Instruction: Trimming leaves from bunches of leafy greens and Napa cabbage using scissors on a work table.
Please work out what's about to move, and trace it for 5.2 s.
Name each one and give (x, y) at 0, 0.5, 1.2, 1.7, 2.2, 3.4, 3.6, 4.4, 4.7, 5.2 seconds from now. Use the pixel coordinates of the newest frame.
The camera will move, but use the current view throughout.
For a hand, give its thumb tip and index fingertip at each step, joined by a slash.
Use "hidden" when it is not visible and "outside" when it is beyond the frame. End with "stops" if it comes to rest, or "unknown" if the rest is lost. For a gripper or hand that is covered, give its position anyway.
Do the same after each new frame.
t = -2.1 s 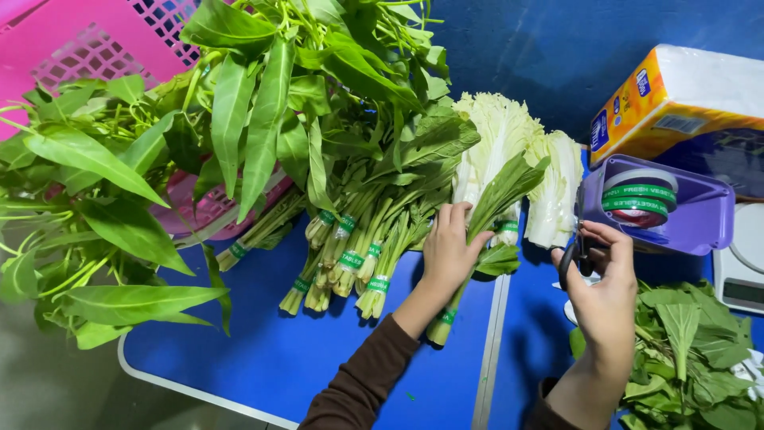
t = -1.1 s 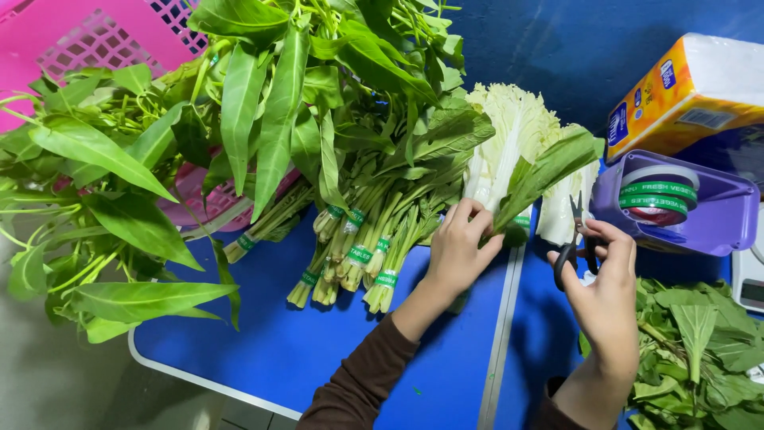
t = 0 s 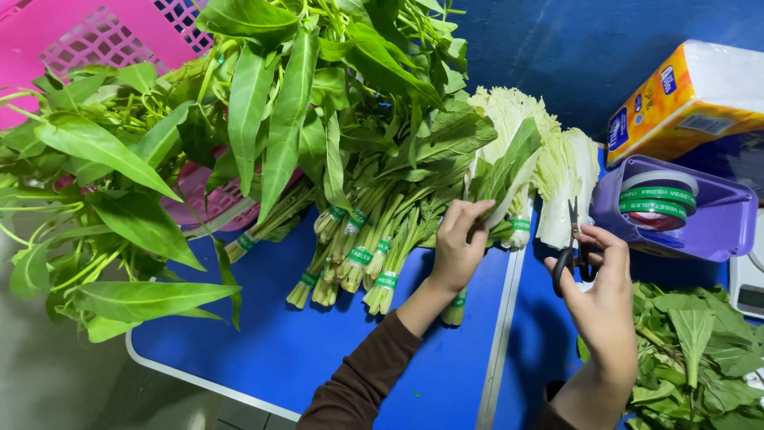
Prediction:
black-handled scissors: (573, 245) (569, 249) (561, 252) (537, 252) (529, 240) (542, 260) (546, 260) (562, 265) (557, 271) (536, 271)
left hand: (481, 221)/(491, 201) (477, 222)/(512, 212) (486, 226)/(504, 206) (490, 230)/(511, 212) (505, 241)/(519, 224) (501, 226)/(492, 224) (491, 217)/(489, 223) (492, 217)/(475, 226) (503, 234)/(490, 186) (502, 233)/(490, 189)
right hand: (552, 262)/(585, 228) (548, 267)/(579, 231) (542, 265)/(566, 233) (513, 260)/(523, 225) (505, 246)/(518, 209) (523, 283)/(515, 232) (525, 282)/(519, 234) (540, 277)/(537, 234) (552, 301)/(570, 232) (533, 302)/(560, 238)

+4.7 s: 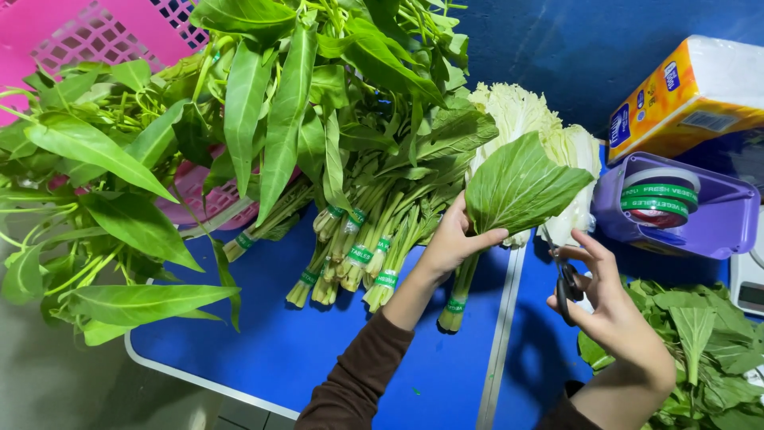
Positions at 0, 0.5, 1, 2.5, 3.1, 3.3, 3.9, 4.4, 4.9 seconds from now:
black-handled scissors: (560, 269) (539, 269) (532, 264) (529, 252) (529, 245) (533, 243) (540, 241) (546, 240) (554, 234)
left hand: (506, 232)/(492, 183) (504, 231)/(491, 187) (509, 228)/(491, 195) (507, 233)/(491, 196) (506, 234)/(492, 195) (511, 235)/(496, 194) (513, 241)/(501, 199) stops
right hand: (554, 299)/(573, 229) (535, 300)/(563, 236) (515, 291)/(535, 230) (511, 276)/(509, 245) (513, 264)/(506, 234) (520, 260)/(512, 232) (526, 257)/(516, 222) (533, 253)/(519, 221) (544, 261)/(531, 227)

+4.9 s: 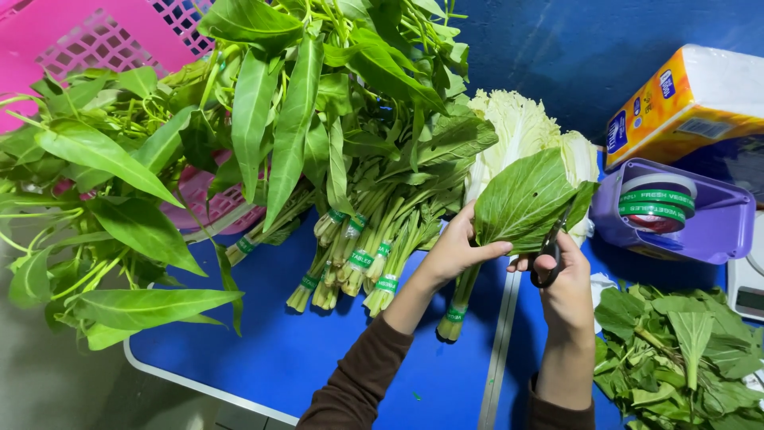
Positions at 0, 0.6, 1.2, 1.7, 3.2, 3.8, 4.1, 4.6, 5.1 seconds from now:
black-handled scissors: (554, 239) (563, 234) (623, 248) (596, 245) (580, 251) (577, 254) (577, 254) (578, 254) (586, 251)
left hand: (514, 247)/(506, 205) (513, 246)/(503, 207) (511, 243)/(497, 195) (522, 258)/(492, 212) (495, 236)/(490, 213) (495, 237)/(497, 224) (500, 238)/(502, 227) (482, 221)/(483, 212) (485, 220)/(479, 214)
right hand: (544, 266)/(531, 232) (551, 263)/(550, 230) (586, 236)/(611, 219) (560, 232)/(578, 225) (533, 245)/(566, 246) (531, 248)/(562, 251) (532, 249)/(563, 252) (535, 250)/(566, 252) (543, 247)/(568, 242)

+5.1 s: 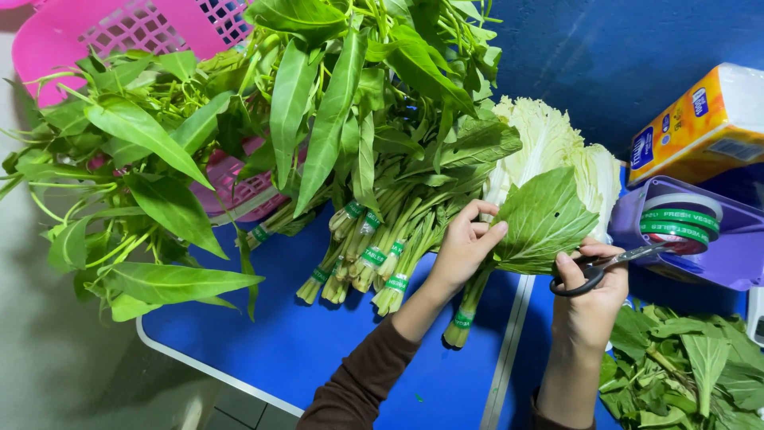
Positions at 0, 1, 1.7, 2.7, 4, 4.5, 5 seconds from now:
black-handled scissors: (606, 264) (621, 275) (531, 298) (582, 317) (531, 294) (533, 292) (529, 288)
slim banded bunch of leafy greens: (507, 245) (499, 246) (503, 248) (487, 256) (474, 250) stops
left hand: (505, 226)/(499, 219) (503, 226)/(502, 217) (504, 234)/(545, 223) (516, 241)/(515, 241) (488, 220)/(489, 219) (505, 234)/(490, 225) (505, 236)/(498, 228)
right hand: (562, 256)/(588, 254) (590, 275)/(629, 238) (568, 309)/(504, 297) (565, 335)/(574, 312) (519, 314)/(517, 297) (520, 311)/(522, 292) (514, 306)/(525, 291)

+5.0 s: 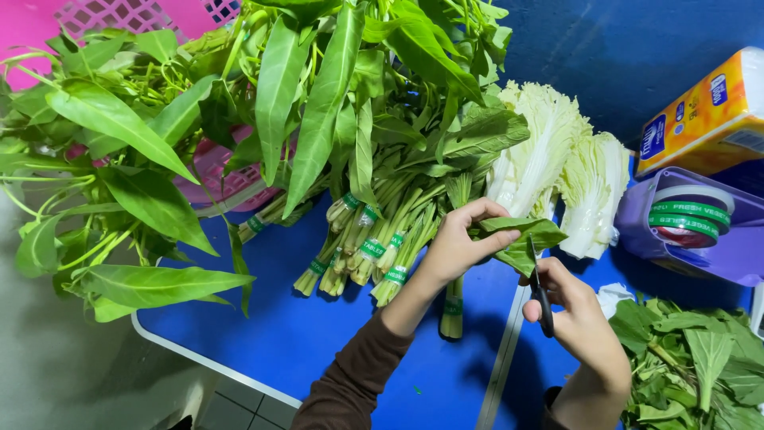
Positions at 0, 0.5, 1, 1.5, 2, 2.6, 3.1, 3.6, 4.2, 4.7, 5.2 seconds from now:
black-handled scissors: (538, 287) (539, 281) (540, 282) (540, 285) (540, 285) (520, 281) (481, 271) (688, 340) (453, 273) (472, 300) (658, 291)
slim banded bunch of leafy greens: (477, 245) (477, 244) (477, 244) (476, 244) (473, 245) (467, 233) (465, 231) (465, 231) (466, 231) (471, 254) (633, 229)
left hand: (515, 233)/(508, 224) (515, 233)/(507, 231) (517, 238)/(510, 233) (515, 240)/(515, 236) (517, 244)/(517, 240) (473, 195)/(460, 160) (460, 190)/(452, 169) (467, 194)/(474, 186) (451, 186)/(457, 182) stops
right hand: (523, 306)/(533, 289) (514, 301)/(531, 279) (523, 297)/(528, 278) (522, 299)/(521, 270) (514, 296)/(518, 273) (493, 297)/(498, 275) (460, 288)/(475, 250) (642, 335)/(691, 335) (442, 281)/(465, 261) (456, 305)/(466, 281) (609, 279)/(638, 267)

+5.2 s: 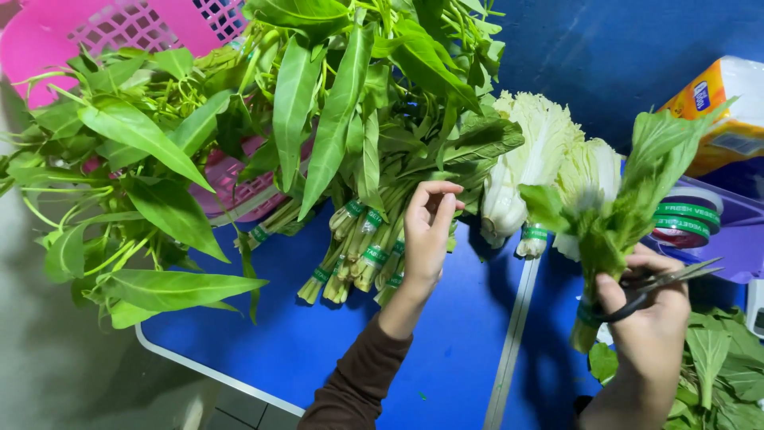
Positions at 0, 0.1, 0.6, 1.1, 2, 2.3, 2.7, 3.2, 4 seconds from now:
black-handled scissors: (651, 285) (672, 262) (614, 224) (594, 220) (608, 232) (607, 236) (605, 238) (594, 237) (623, 252)
slim banded bunch of leafy greens: (623, 227) (653, 206) (612, 182) (582, 194) stops
full banded bunch of leafy greens: (411, 171) (411, 171) (411, 171) (411, 171) (411, 171) (411, 171) (409, 173) (412, 175) (556, 216)
left hand: (450, 195)/(458, 190) (453, 196)/(458, 190) (473, 199)/(475, 190) (495, 211)/(499, 205) (376, 187)/(341, 175) (332, 197)/(312, 183) (361, 204)/(355, 193) (370, 207)/(345, 185) (535, 260)/(516, 203)
right hand: (604, 276)/(631, 263) (628, 245)/(662, 234) (597, 217)/(613, 200) (570, 225)/(585, 201) (581, 240)/(600, 219) (578, 242)/(599, 236) (577, 244)/(602, 234) (570, 244)/(594, 218) (599, 245)/(620, 234)

